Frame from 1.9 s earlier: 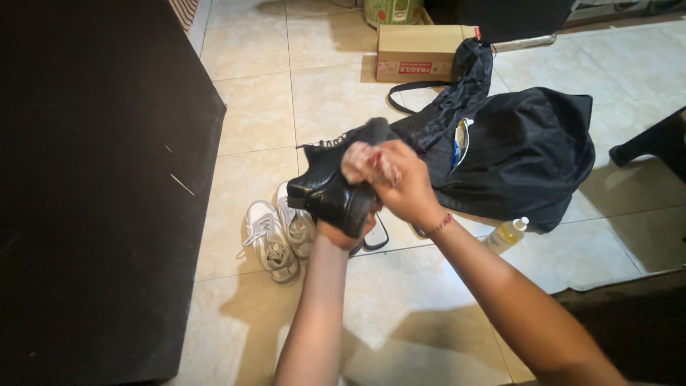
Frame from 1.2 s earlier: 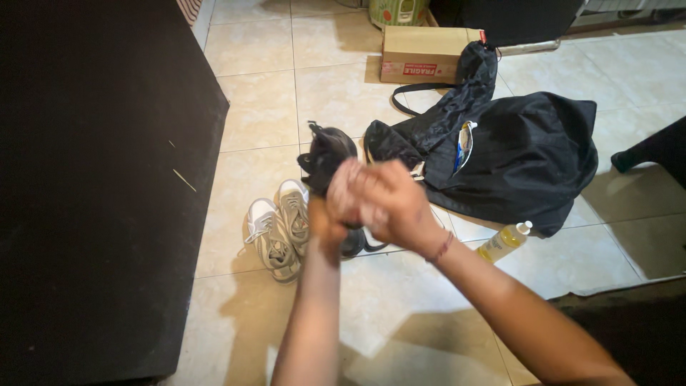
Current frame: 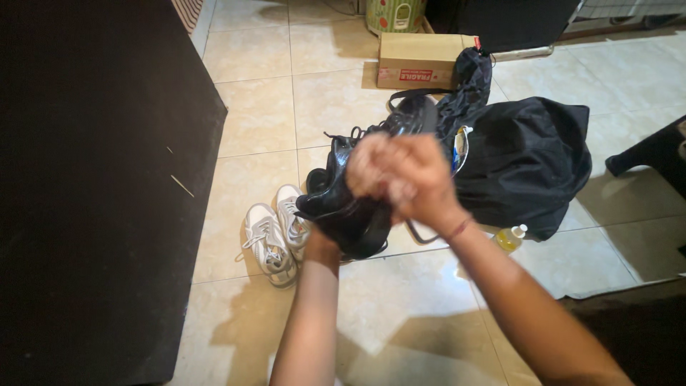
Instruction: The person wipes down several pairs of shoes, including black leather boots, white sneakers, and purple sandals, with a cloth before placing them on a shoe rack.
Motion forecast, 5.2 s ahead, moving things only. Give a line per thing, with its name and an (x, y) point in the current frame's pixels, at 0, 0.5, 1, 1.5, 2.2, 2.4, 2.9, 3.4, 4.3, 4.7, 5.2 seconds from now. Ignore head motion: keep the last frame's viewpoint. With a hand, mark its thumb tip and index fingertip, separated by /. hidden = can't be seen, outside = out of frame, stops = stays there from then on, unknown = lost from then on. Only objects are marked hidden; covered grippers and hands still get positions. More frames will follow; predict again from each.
black leather lace-up boot: (352, 191) (350, 174) (359, 165) (329, 148) (321, 158) (325, 158) (328, 147) (337, 160) (349, 153) (353, 165) (355, 170)
red and white checked cloth: (375, 169) (376, 179) (397, 190) (354, 180) (354, 191) (342, 198) (344, 192) (355, 201) (349, 206) (395, 162) (397, 161)
left hand: (343, 184)/(355, 174) (333, 181)/(350, 172) (332, 167)/(352, 160) (313, 173)/(313, 160) (297, 173)/(293, 167) (301, 175)/(344, 160) (310, 176)/(304, 159) (305, 177)/(357, 169) (323, 181)/(352, 174) (334, 176)/(351, 167) (333, 183)/(349, 175)
right hand: (390, 175)/(383, 157) (394, 193)/(384, 166) (389, 184)/(393, 174) (370, 199)/(359, 172) (358, 216)/(351, 194) (345, 220)/(332, 199) (347, 210)/(333, 185) (359, 219)/(351, 198) (354, 223)/(351, 202) (397, 171)/(394, 153) (400, 173)/(390, 146)

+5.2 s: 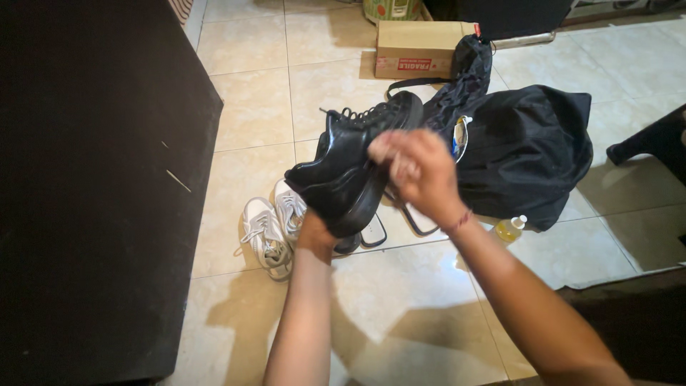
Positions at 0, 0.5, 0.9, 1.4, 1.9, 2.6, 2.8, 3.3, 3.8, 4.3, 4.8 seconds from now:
black leather lace-up boot: (352, 166) (375, 164) (391, 184) (390, 194) (391, 195) (401, 194) (392, 200) (397, 210) (407, 197) (361, 193) (367, 200)
red and white checked cloth: (393, 157) (419, 162) (372, 163) (374, 177) (375, 178) (429, 124) (368, 171) (383, 157) (465, 132) (398, 164) (395, 167)
left hand: (330, 179)/(346, 171) (353, 180)/(351, 155) (375, 184)/(353, 147) (385, 188)/(354, 149) (382, 192)/(356, 150) (382, 197)/(364, 148) (380, 187)/(353, 149) (379, 196)/(372, 170) (379, 207)/(373, 177) (327, 167)/(324, 153) (338, 165)/(334, 157)
right hand: (397, 168)/(385, 141) (423, 133)/(427, 129) (392, 166)/(385, 140) (381, 186)/(375, 168) (380, 189)/(370, 172) (429, 140)/(425, 119) (383, 175)/(373, 162) (400, 160)/(390, 145) (457, 122)/(463, 106) (393, 161)/(395, 139) (393, 174)/(392, 148)

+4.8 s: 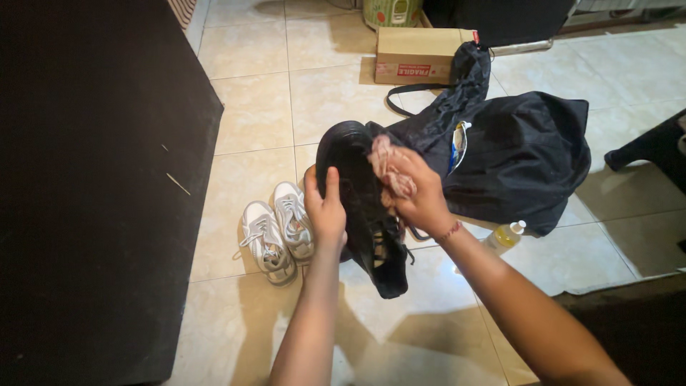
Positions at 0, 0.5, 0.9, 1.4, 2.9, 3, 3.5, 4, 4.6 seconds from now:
black leather lace-up boot: (362, 204) (380, 229) (369, 197) (346, 193) (321, 203) (316, 198) (349, 166) (326, 162) (336, 154)
red and white checked cloth: (390, 172) (356, 168) (396, 174) (393, 192) (376, 209) (386, 202) (403, 205) (356, 193) (362, 169)
left hand: (333, 170)/(329, 162) (342, 174)/(345, 156) (325, 165)/(327, 159) (301, 161)/(306, 153) (273, 174)/(294, 162) (264, 178)/(281, 166) (306, 175)/(323, 155) (297, 188)/(300, 176) (323, 177)/(310, 155)
right hand: (389, 178)/(386, 153) (364, 178)/(352, 157) (394, 179)/(396, 175) (393, 189)/(379, 168) (374, 214)/(370, 200) (383, 212)/(382, 196) (404, 173)/(400, 166) (357, 208)/(348, 186) (358, 177)/(349, 159)

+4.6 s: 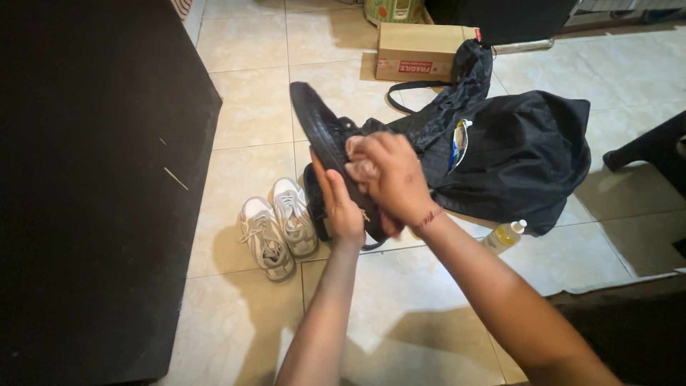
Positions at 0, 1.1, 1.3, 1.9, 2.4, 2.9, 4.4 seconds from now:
black leather lace-up boot: (338, 150) (325, 162) (331, 169) (335, 167) (330, 179) (345, 192) (337, 182)
red and white checked cloth: (363, 166) (347, 185) (366, 162) (370, 175) (367, 179) (376, 151) (380, 151)
left hand: (324, 173)/(311, 151) (291, 186)/(332, 170) (300, 187)/(331, 163) (312, 170)/(338, 163) (317, 163)/(341, 160) (324, 172)/(348, 169) (332, 184)/(336, 164)
right hand: (360, 174)/(351, 155) (352, 207)/(352, 190) (361, 188)/(361, 170) (377, 181)/(374, 154) (368, 188)/(369, 167) (370, 167)/(372, 149) (384, 176)/(383, 156)

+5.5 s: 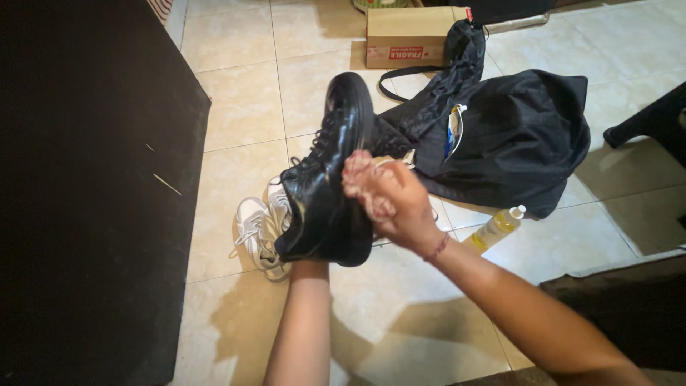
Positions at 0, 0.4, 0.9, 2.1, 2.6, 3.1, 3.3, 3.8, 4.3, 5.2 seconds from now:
black leather lace-up boot: (328, 180) (341, 182) (364, 185) (402, 217) (356, 153) (318, 182) (318, 181) (313, 189) (296, 190) (363, 189)
black leather lace-up boot: hidden hidden (339, 242) (339, 242) (339, 242) (339, 242) (339, 242) (339, 242) (329, 218) (396, 175)
red and white checked cloth: (367, 184) (388, 151) (391, 143) (426, 134) (415, 233) (426, 281) stops
left hand: (327, 183)/(328, 159) (333, 189)/(337, 165) (342, 177)/(332, 150) (383, 192)/(374, 155) (328, 159)/(317, 138) (291, 178)/(274, 170) (297, 175)/(279, 172) (297, 194)/(293, 182) (268, 193)/(270, 177) (357, 208)/(350, 190)
right hand: (375, 188)/(371, 170) (383, 158)/(386, 144) (402, 156)/(398, 136) (430, 125)/(431, 113) (404, 192)/(406, 187) (376, 193)/(371, 195) (340, 189)/(334, 173) (337, 193)/(329, 169) (343, 233)/(345, 224) (409, 219)/(415, 211)

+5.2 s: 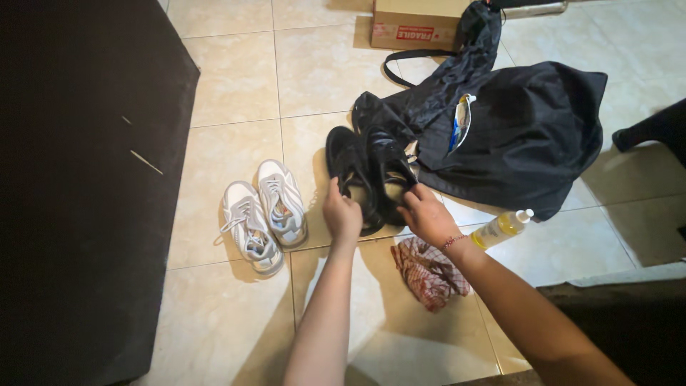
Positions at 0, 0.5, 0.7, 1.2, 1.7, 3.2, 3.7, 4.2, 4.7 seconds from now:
black leather lace-up boot: (392, 174) (359, 189) stops
red and white checked cloth: (429, 272) (429, 272) (418, 285) (390, 219) (371, 163) (353, 226) (339, 243) (262, 233) (261, 264)
white and grey sneaker: (282, 202) (282, 202) (273, 211) (293, 191) (339, 172) (333, 162) (297, 160) (275, 151) (274, 145)
left hand: (344, 197)/(336, 177) (302, 214)/(282, 211) (294, 229)/(291, 230) (262, 185)/(260, 194) (302, 178)/(297, 187) (302, 158)/(285, 153) (279, 155)/(291, 140) (265, 162)/(254, 157) (264, 157)/(243, 142)
right hand: (401, 211)/(407, 203) (409, 230)/(421, 223) (410, 286)/(407, 259) (396, 181)/(391, 163) (364, 151)/(363, 121) (362, 167)/(362, 139) (359, 178)/(361, 165) (320, 220)/(302, 193) (309, 217)/(301, 194)

